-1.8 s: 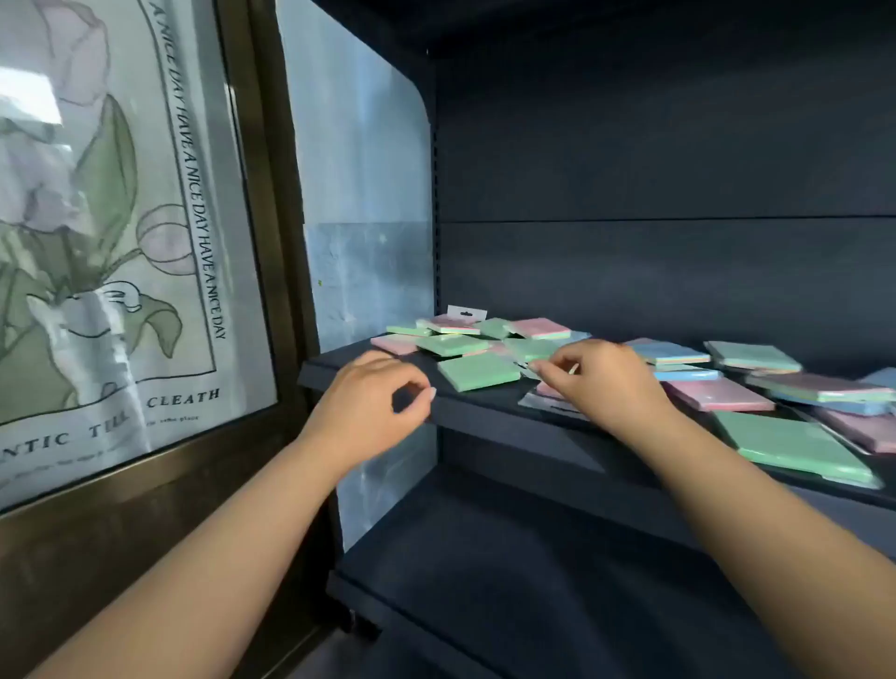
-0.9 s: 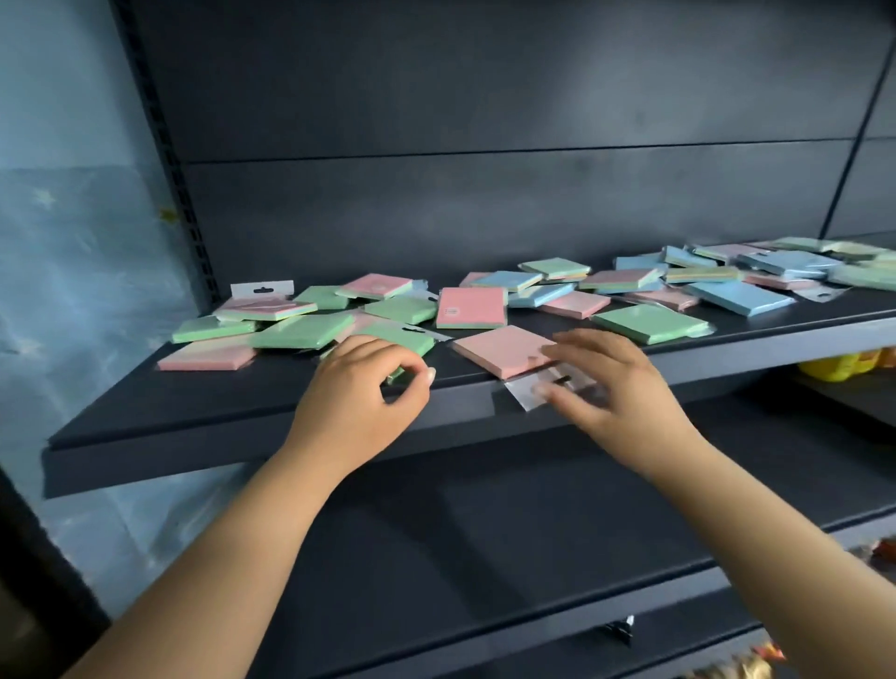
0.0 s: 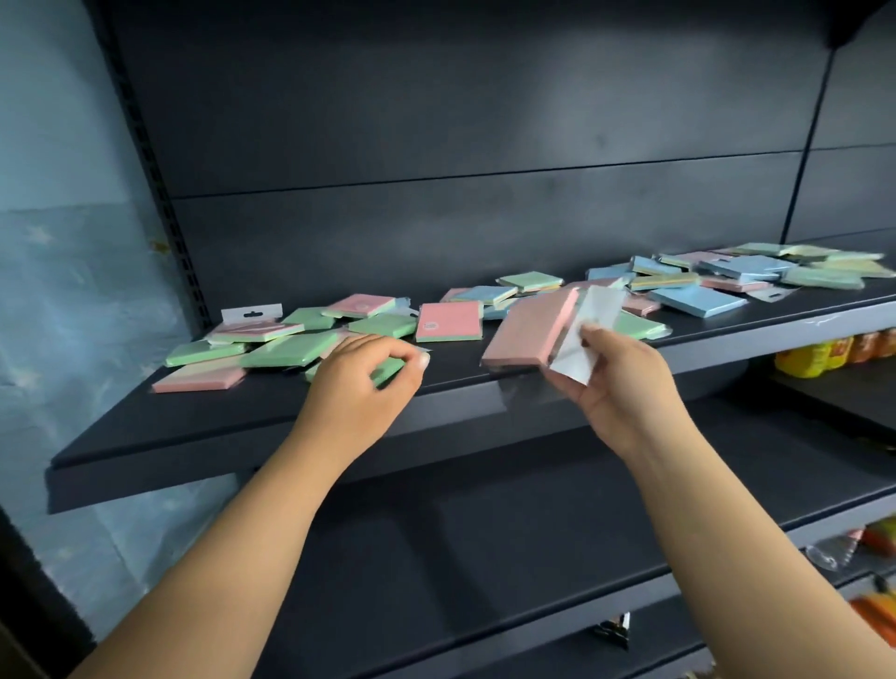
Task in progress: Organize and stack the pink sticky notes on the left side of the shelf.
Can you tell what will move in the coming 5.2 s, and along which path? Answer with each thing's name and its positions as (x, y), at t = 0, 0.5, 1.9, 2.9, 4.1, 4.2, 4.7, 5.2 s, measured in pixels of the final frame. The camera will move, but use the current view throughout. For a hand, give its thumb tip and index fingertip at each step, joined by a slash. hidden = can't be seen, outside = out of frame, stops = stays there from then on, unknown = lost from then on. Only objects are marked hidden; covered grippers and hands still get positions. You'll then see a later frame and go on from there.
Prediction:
pink sticky note pack: (535, 329) (493, 370) (481, 312) (389, 325) (100, 329) (119, 332) (228, 311) (240, 324)
pink sticky note pack: hidden hidden (565, 289) (433, 299) (187, 291) (195, 296) (244, 253) (221, 276)
left hand: (426, 353)/(424, 363) (485, 320)/(499, 335) (453, 287)/(465, 291) (395, 312)/(385, 295) (93, 314)/(90, 317) (107, 316)/(102, 319) (218, 292)/(219, 306) (189, 298)/(204, 320)
right hand: (572, 323)/(556, 326) (508, 298)/(493, 306) (553, 287)/(572, 279) (424, 313)/(428, 306) (228, 298)/(216, 298) (237, 304)/(224, 303) (277, 259)/(275, 255) (261, 275)/(256, 278)

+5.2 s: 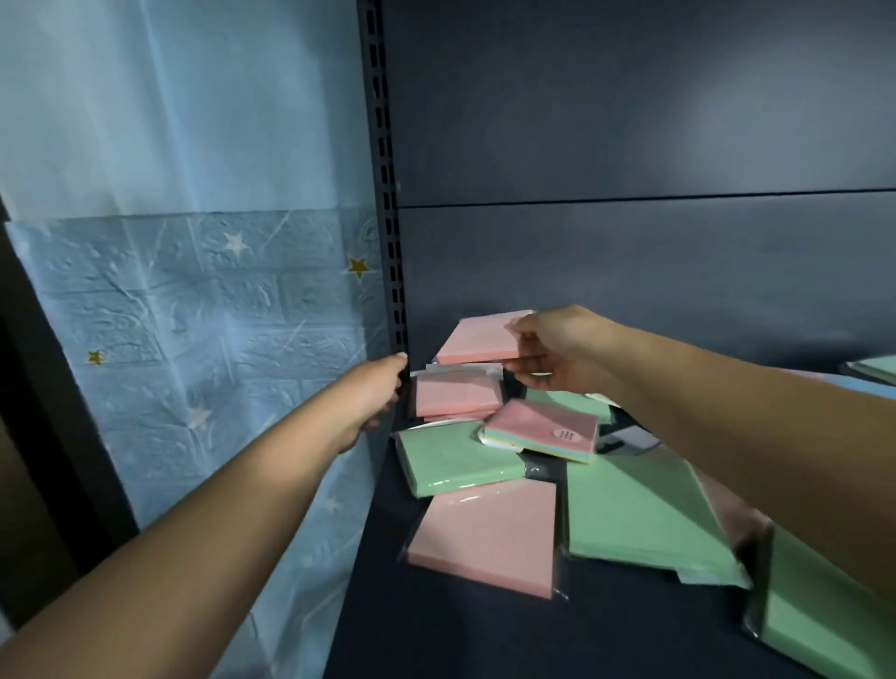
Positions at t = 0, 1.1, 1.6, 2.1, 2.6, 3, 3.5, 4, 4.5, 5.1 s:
pink sticky note pack: (484, 337) hidden hidden hidden (475, 383) stops
pink-topped multicolor note pad: (542, 427) (589, 380) (826, 363) (869, 421) stops
green sticky note pack: (456, 456) (477, 412) (670, 383) (743, 439) stops
green sticky note pack: (644, 514) (644, 514) (644, 514) (644, 514) (659, 504) (805, 627) outside outside outside outside
green sticky note pack with hang tab: (832, 609) (832, 609) (832, 609) (832, 609) (822, 644) outside outside stops
pink sticky note pack with hang tab: (489, 535) (489, 535) (489, 535) (489, 535) (489, 535) (489, 535) (489, 535) (489, 535) (489, 535) (519, 518)
pink sticky note pack with hang tab: (731, 511) (731, 511) (731, 511) (731, 511) (731, 511) (731, 511) (731, 511) (812, 605) (718, 574) (639, 390)
left hand: (404, 350)/(408, 376) (458, 391)/(431, 425) (631, 357)/(619, 383) (665, 377)/(632, 410) (763, 550)/(621, 457) outside/(745, 540) outside outside/(788, 638) (782, 612)/(678, 550) (540, 546)/(512, 515)
right hand: (509, 329)/(514, 337) (577, 365)/(597, 374) (818, 347)/(836, 359) (874, 353)/outside (869, 623)/(761, 586) outside outside outside (864, 519)/(829, 560) (657, 357)/(690, 373)

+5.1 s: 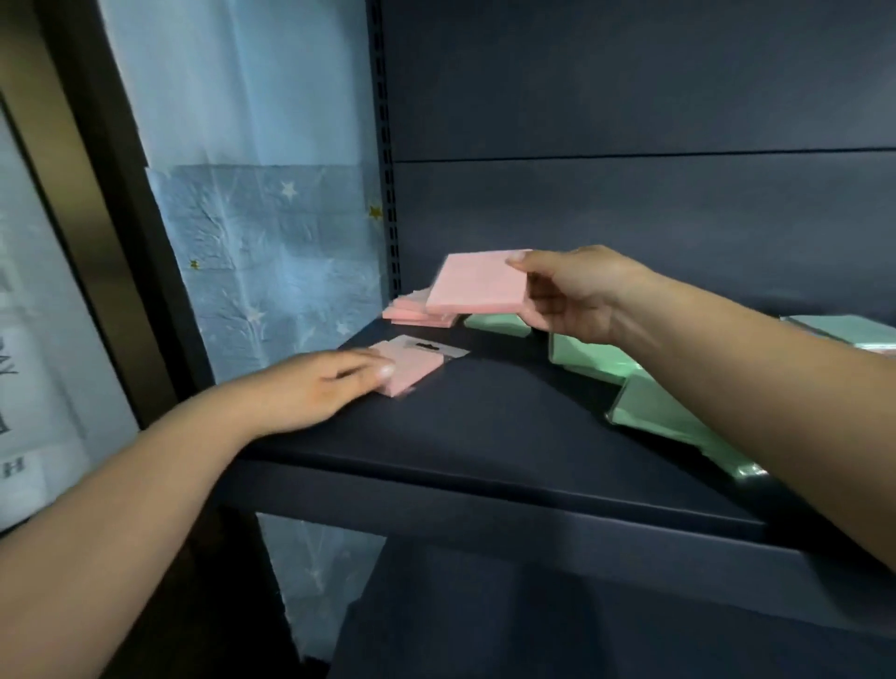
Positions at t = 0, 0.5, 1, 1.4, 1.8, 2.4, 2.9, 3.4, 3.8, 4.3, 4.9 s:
green sticky note pack: (594, 353) (594, 353) (580, 338) (604, 354) (645, 356) (709, 361) (709, 361) (708, 370) (710, 368) (698, 334) (723, 325)
green sticky note pack: (665, 410) (665, 410) (665, 410) (665, 410) (665, 410) (665, 410) (665, 410) (696, 431) (531, 339) (570, 314) (558, 327)
pink sticky note pack with hang tab: (480, 281) (384, 363) stops
green sticky note pack with hang tab: hidden hidden hidden hidden (601, 351) (663, 350) stops
green sticky note pack: (498, 323) (498, 323) (498, 323) (498, 323) (517, 319) (551, 317) (589, 314) (589, 314) (589, 314) hidden hidden
pink-topped multicolor note pad: (566, 312) (566, 312) (566, 312) (566, 312) (566, 312) (631, 318) (667, 316) stops
left hand: (398, 367)/(404, 363) (376, 335)/(391, 325) (410, 362)/(423, 314) (471, 332)/(480, 321) (527, 336)/(507, 344) (608, 317)/(604, 325) (668, 310)/(657, 315) (687, 426)/(643, 417) (527, 329)/(529, 315) (564, 302)/(560, 300) (569, 313)/(516, 312)
right hand: (504, 263)/(512, 271) (408, 332)/(429, 375) (561, 341)/(586, 338) (578, 351)/(609, 348) (592, 366)/(623, 360) (749, 285)/(752, 301) (719, 308)/(721, 327) (646, 346)/(667, 326) (648, 344)/(689, 334) (668, 303)/(674, 291) (689, 289)/(704, 272)

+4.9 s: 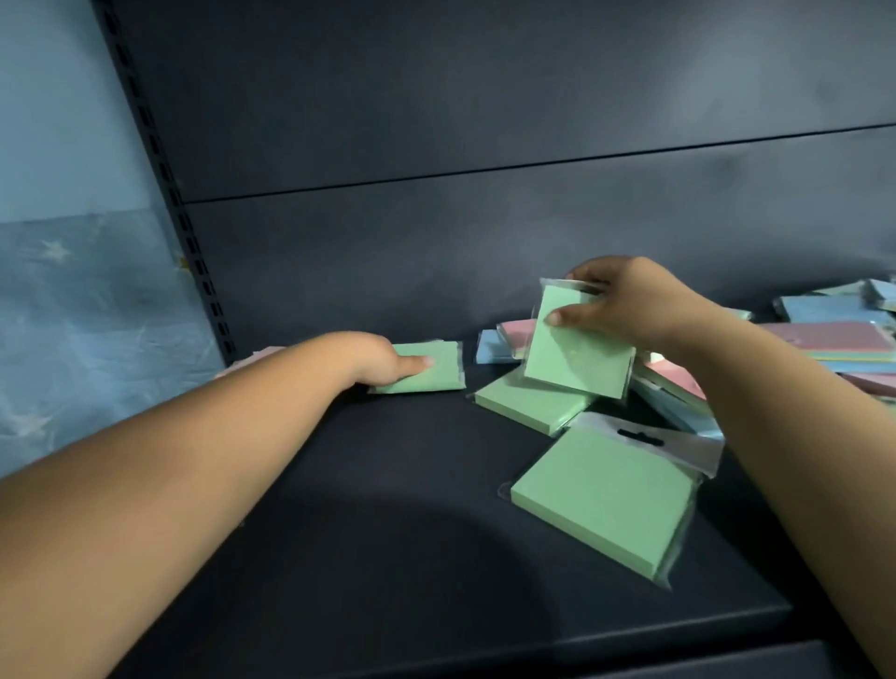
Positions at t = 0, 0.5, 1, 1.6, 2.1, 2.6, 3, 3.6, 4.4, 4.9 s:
green sticky note pack: (580, 343) (471, 379) (410, 381) stops
green sticky note pack: (424, 367) (408, 347) stops
green sticky note pack with hang tab: (609, 494) (609, 494) (609, 494) (410, 537) (439, 467) (432, 514) (432, 514) (432, 514) hidden hidden
green sticky note pack with hang tab: (529, 400) (529, 400) (529, 400) (513, 404) (517, 339) (429, 476) stops
green sticky note pack: outside outside outside outside outside outside outside outside (542, 452) (401, 454)
left hand: (430, 351)/(377, 358) (367, 351)/(337, 349) (517, 510)/(502, 419) outside/(396, 495) (437, 493)/(425, 429) (378, 559)/(364, 482) (381, 539)/(384, 473) outside/(854, 524) outside outside
right hand: (540, 311)/(551, 289) (435, 354)/(437, 343) (470, 354)/(497, 360) (510, 412)/(532, 330) (516, 357)/(542, 273) (468, 386)/(462, 380) (576, 479)/(581, 460) outside (587, 574)/(604, 382) (373, 521)/(454, 435)

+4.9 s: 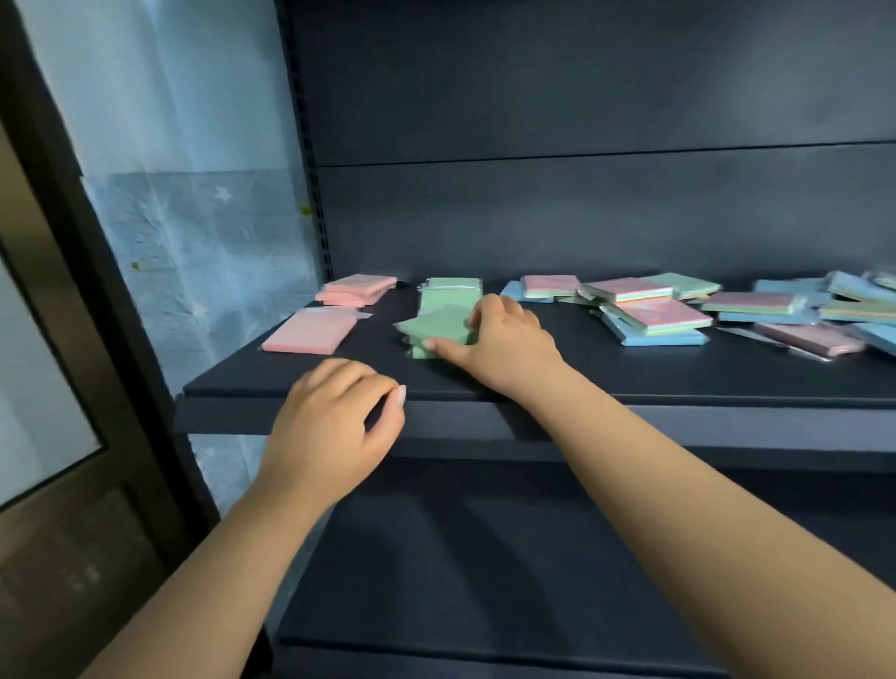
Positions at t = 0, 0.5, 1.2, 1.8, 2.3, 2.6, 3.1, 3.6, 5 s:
pink sticky note pack with hang tab: (811, 337) (811, 337) (836, 334) outside outside outside outside outside (257, 334)
pink sticky note pack with hang tab: outside outside outside outside outside outside outside outside (338, 286)
left hand: (389, 382)/(384, 394) (596, 345)/(567, 368) outside/(816, 376) (890, 391)/outside outside outside outside outside (233, 316)/(249, 324)
right hand: (422, 336)/(472, 316) (718, 328)/(724, 337) (821, 336)/(819, 350) outside/(881, 420) outside outside outside outside (350, 269)/(356, 280)

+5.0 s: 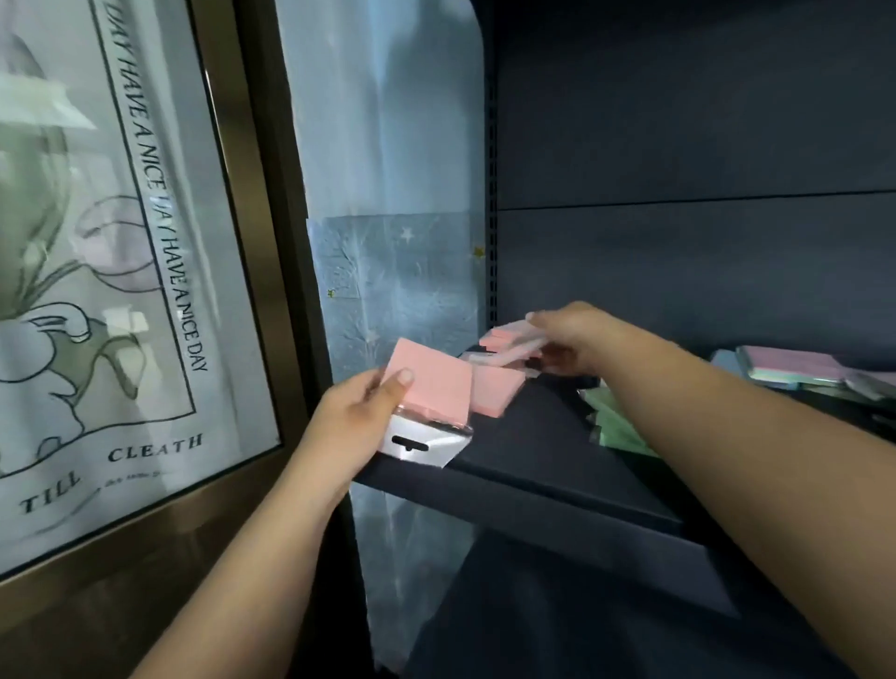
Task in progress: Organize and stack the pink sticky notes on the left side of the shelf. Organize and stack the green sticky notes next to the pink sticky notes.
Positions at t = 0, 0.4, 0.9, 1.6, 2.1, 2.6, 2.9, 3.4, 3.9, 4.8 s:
pink sticky note pack with hang tab: (427, 385) (460, 395) (428, 396) hidden hidden hidden hidden hidden hidden hidden
pink sticky note pack with hang tab: (512, 340) (506, 343) (472, 348) hidden hidden hidden hidden hidden hidden hidden
left hand: (408, 364)/(421, 373) (430, 369)/(425, 351) (596, 438)/(590, 440) unknown
right hand: (526, 322)/(531, 334) (558, 330)/(579, 352) (735, 431)/(778, 439) unknown

